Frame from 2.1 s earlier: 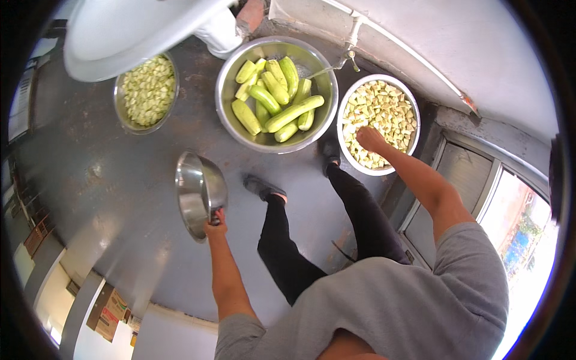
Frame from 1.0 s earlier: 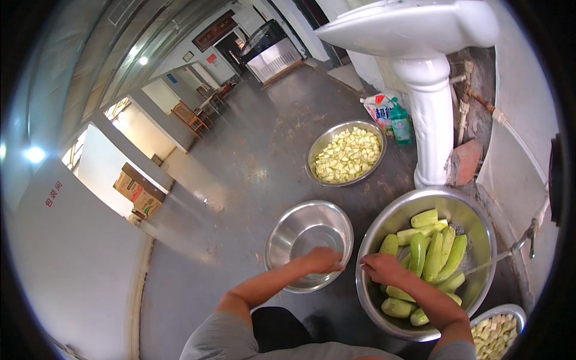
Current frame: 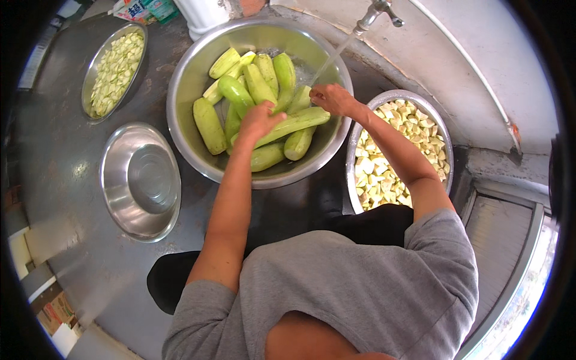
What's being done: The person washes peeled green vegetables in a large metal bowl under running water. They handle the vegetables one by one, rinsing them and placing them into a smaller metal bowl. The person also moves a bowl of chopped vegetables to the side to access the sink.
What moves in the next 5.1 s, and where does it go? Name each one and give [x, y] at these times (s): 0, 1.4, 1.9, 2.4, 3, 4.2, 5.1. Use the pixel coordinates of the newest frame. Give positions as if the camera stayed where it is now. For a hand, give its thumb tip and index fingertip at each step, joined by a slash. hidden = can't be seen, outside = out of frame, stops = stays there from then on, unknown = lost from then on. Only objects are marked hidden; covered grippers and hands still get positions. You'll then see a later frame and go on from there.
tapered pale zucchini piece: [259, 87] [296, 96] [279, 100] [278, 100] [281, 99] [211, 86] [219, 91]
long curved zucchini: [285, 79] [285, 79] [285, 79] [285, 79] [285, 79] [289, 79] [268, 70]
left hand: [283, 116]/[272, 108] [286, 78]/[296, 86] [269, 82]/[275, 92] [265, 86]/[272, 94] [270, 86]/[278, 97] [220, 87]/[203, 82] [268, 77]/[287, 71]
right hand: [313, 100]/[315, 97] [333, 79]/[347, 75] [373, 60]/[375, 58] [381, 53]/[377, 50] [392, 22]/[368, 0] [278, 70]/[297, 65] [253, 18]/[247, 25]

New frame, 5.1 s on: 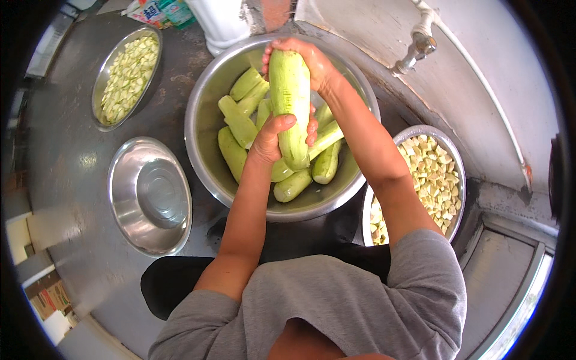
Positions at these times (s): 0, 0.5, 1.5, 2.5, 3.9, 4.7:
long curved zucchini: [291, 106] [282, 107] [285, 109] [258, 116] [277, 104] [255, 117]
left hand: [292, 119]/[312, 110] [304, 132]/[294, 115] [299, 131]/[302, 123] [233, 103]/[262, 103] [225, 72]/[245, 67] [241, 108]/[263, 114]
right hand: [276, 43]/[269, 51] [255, 70]/[262, 75] [276, 51]/[265, 65] [304, 75]/[297, 83] [306, 102]/[286, 115] [303, 87]/[298, 92]

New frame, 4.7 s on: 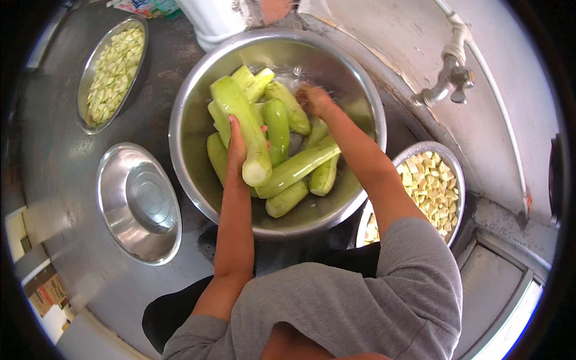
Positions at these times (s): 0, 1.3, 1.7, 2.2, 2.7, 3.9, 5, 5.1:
long curved zucchini: [245, 128] [265, 153] [275, 130] [266, 139] [272, 134] [255, 137] [262, 124] [265, 121]
left hand: [229, 117]/[255, 120] [230, 93]/[246, 92] [259, 99]/[274, 97] [234, 111]/[263, 109] [235, 105]/[264, 101] [225, 112]/[251, 111] [268, 90]/[276, 89] [275, 92]/[280, 89]
right hand: [300, 86]/[294, 91] [308, 166]/[300, 142] [294, 158]/[295, 131] [323, 64]/[312, 67] [323, 68]/[316, 74] [296, 77]/[286, 82] [295, 146]/[284, 104] [296, 144]/[287, 100]

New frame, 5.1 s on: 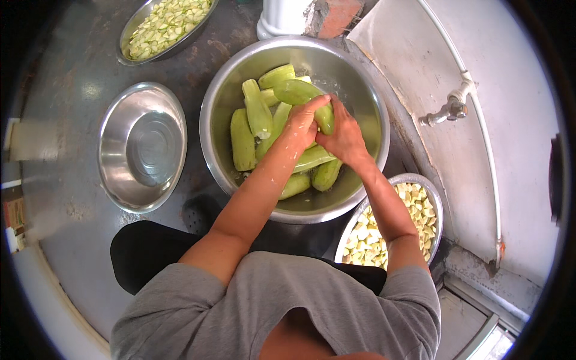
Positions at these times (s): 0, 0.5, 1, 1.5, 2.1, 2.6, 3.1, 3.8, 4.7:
long curved zucchini: [311, 100] [315, 124] [286, 115] [145, 139] stops
short speckled zucchini: [323, 105] [323, 105] [323, 105] [323, 105] [290, 96] [316, 119] [297, 118] [312, 118] [300, 98]
left hand: [317, 89]/[318, 91] [291, 90]/[298, 96] [291, 93]/[303, 103] [313, 123]/[304, 113] [283, 87]/[296, 95] [310, 101]/[320, 113] [295, 103]/[304, 112] [306, 98]/[321, 107] [284, 81]/[303, 86]
right hand: [318, 136]/[325, 98] [329, 158]/[339, 120] [331, 154]/[339, 109] [259, 97]/[258, 92] [332, 83]/[323, 85] [316, 87]/[317, 89] [328, 86]/[321, 90] [311, 80]/[304, 89] [308, 101]/[313, 98]

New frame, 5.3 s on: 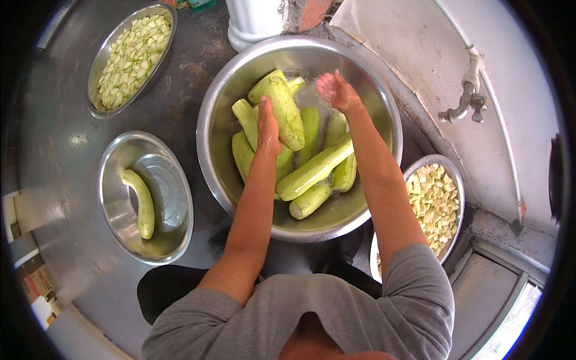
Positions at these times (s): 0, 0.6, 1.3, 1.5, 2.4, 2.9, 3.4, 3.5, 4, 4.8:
short speckled zucchini: [285, 112] [303, 112] [293, 114] [289, 121] [273, 125] [317, 122] [285, 122] [298, 128] [318, 116] [313, 124]
left hand: [263, 97]/[273, 97] [293, 92]/[295, 83] [278, 95]/[289, 94] [268, 102]/[294, 101] [254, 111]/[283, 108] [293, 101]/[320, 99] [263, 108]/[284, 104] [264, 106]/[288, 98] [312, 114]/[316, 119] [289, 119]/[318, 127]
right hand: [331, 76]/[325, 80] [312, 79]/[309, 72] [322, 75]/[314, 77] [326, 72]/[322, 77] [315, 77]/[308, 82] [301, 85]/[289, 83] [304, 88]/[296, 92] [291, 103]/[286, 95] [306, 67]/[301, 72] [299, 91]/[301, 72]

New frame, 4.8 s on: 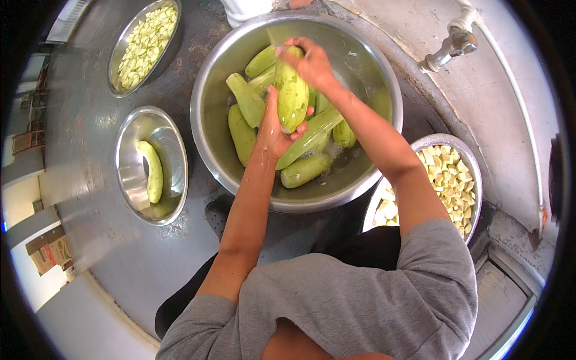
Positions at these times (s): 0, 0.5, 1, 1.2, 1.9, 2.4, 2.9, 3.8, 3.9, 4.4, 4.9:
short speckled zucchini: [292, 90] [223, 104] [163, 151] stops
long bright green zucchini: [311, 99] [311, 99] [308, 99] [306, 91] [292, 66] [283, 108] [262, 101] [315, 97] [306, 91] [253, 121] [267, 101]
left hand: [269, 86]/[302, 94] [200, 112]/[223, 111] [243, 109]/[240, 101] [313, 109]/[287, 86] [319, 110]/[290, 93] [277, 108]/[300, 105] [289, 109]/[271, 103] [311, 119]/[299, 104] [280, 106]/[291, 107] [240, 80]/[225, 81] [261, 77]/[287, 71]
right hand: [277, 59]/[289, 43] [309, 65]/[320, 59] [304, 69]/[317, 62] [300, 76]/[309, 59] [288, 70]/[306, 55] [305, 36]/[304, 47] [333, 57]/[329, 66] [324, 24]/[325, 26] [339, 19]/[336, 24] [306, 131]/[307, 104] [305, 106]/[289, 118]

